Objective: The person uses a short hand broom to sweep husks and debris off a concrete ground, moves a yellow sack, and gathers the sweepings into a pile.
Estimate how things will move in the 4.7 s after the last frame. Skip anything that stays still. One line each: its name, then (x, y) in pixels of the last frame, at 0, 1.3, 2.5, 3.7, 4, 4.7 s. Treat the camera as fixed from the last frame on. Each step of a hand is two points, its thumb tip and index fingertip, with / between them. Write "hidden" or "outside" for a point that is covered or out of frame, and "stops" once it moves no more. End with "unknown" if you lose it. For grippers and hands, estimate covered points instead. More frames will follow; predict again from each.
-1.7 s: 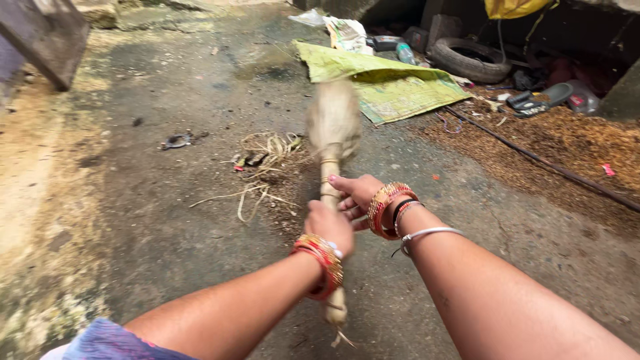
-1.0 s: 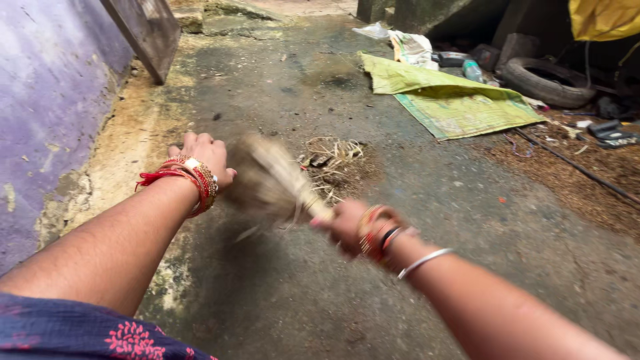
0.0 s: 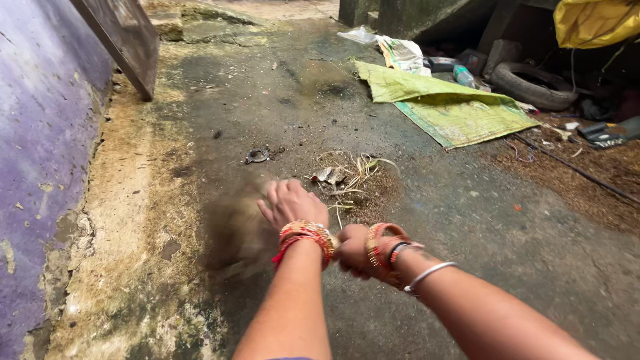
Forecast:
short straw hand broom: (255, 235) (310, 183) (320, 200) (412, 203) (400, 160) (351, 126)
tangle of straw strands and litter: (348, 178) (354, 172) (361, 163) stops
left hand: (310, 193)/(296, 184) (228, 216)/(200, 201) (292, 194)/(270, 181) (362, 193)/(349, 176) (369, 184)/(352, 169) (358, 144)/(343, 153)
right hand: (329, 255)/(342, 264) (304, 208)/(318, 210) (340, 216)/(354, 222) (437, 210)/(447, 205) (417, 171)/(428, 176) (370, 162)/(365, 167)

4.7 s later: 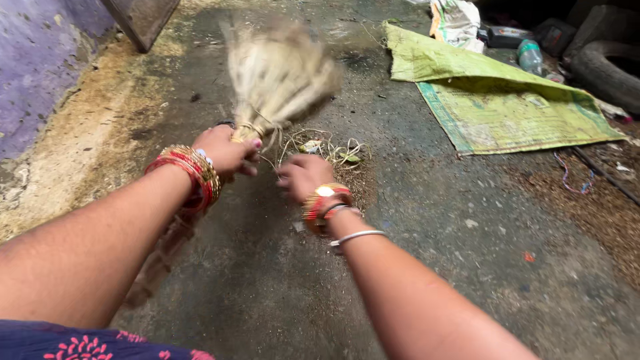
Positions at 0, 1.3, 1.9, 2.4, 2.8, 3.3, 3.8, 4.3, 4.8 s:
short straw hand broom: (258, 115) (277, 161) (278, 209) (366, 248) (319, 176) (432, 173) (472, 244) (453, 180) (368, 147)
left hand: (261, 142)/(250, 151) (251, 184)/(233, 175) (262, 222)/(242, 205) (319, 272)/(322, 246) (310, 208)/(301, 198) (407, 182)/(400, 187) (360, 168)/(353, 168) (341, 127)/(337, 128) (311, 127)/(307, 123)
right hand: (287, 168)/(283, 172) (404, 213)/(401, 213) (418, 219)/(412, 215) (484, 237)/(477, 230) (442, 241)/(441, 244) (410, 186)/(400, 206) (410, 223)/(404, 229) (405, 204)/(407, 212) (346, 183)/(358, 189)

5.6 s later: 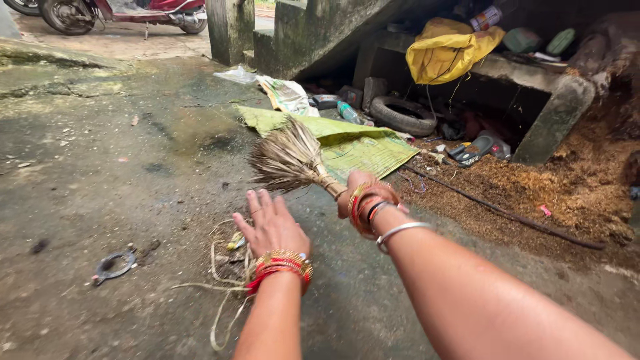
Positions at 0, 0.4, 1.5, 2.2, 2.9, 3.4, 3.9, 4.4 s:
short straw hand broom: (305, 166) (331, 160) (345, 139) (312, 187) (312, 181) stops
left hand: (295, 228)/(275, 194) (307, 207)/(291, 176) (361, 155)/(348, 134) (357, 156)/(347, 136) (337, 163)/(331, 142) (340, 162)/(330, 146) (341, 166)/(333, 149) (339, 154)/(331, 137)
right hand: (342, 214)/(354, 201) (368, 197)/(375, 188) (391, 175)/(390, 169) (385, 203)/(381, 197) (382, 200)/(380, 199) (362, 175)/(375, 175) (360, 156)/(362, 159) (415, 134)/(418, 137)

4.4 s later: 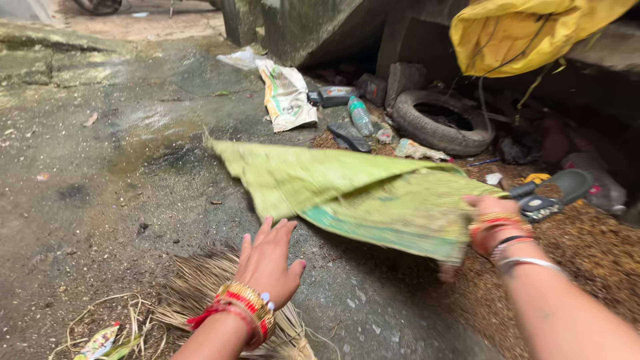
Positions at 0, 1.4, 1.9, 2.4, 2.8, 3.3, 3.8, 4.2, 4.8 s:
yellow-green woven sack: (360, 195) (375, 178) (381, 216) (623, 222) outside outside outside (604, 246) (604, 246)
left hand: (300, 263)/(292, 220) (288, 231)/(273, 206) (279, 226)/(266, 205) (325, 228)/(310, 203) (418, 238)/(404, 207) (467, 249)/(452, 215) (472, 253)/(457, 218) (460, 252)/(445, 219) (392, 249)/(384, 251)
right hand: (469, 194)/(473, 198) (364, 236)/(403, 249) (386, 230)/(418, 244) (524, 266)/(539, 286) (596, 289)/(605, 310) (589, 286)/(590, 300) outside/(638, 149) (563, 223)/(549, 222) (393, 270)/(403, 257)

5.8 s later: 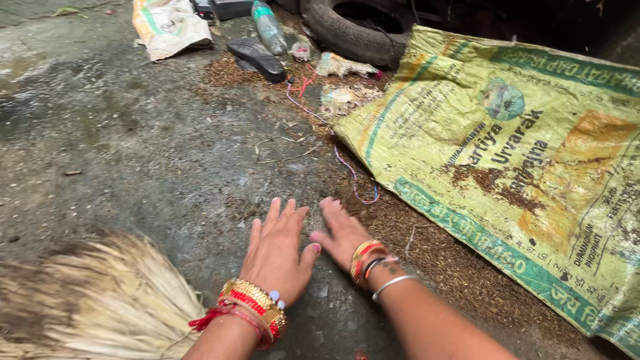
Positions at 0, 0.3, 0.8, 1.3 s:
left hand: (313, 247)/(303, 204) (316, 242)/(305, 202) (334, 240)/(323, 203) (388, 242)/(378, 221)
right hand: (318, 234)/(328, 201) (380, 183)/(386, 182) (334, 278)/(335, 231) (419, 209)/(419, 220)

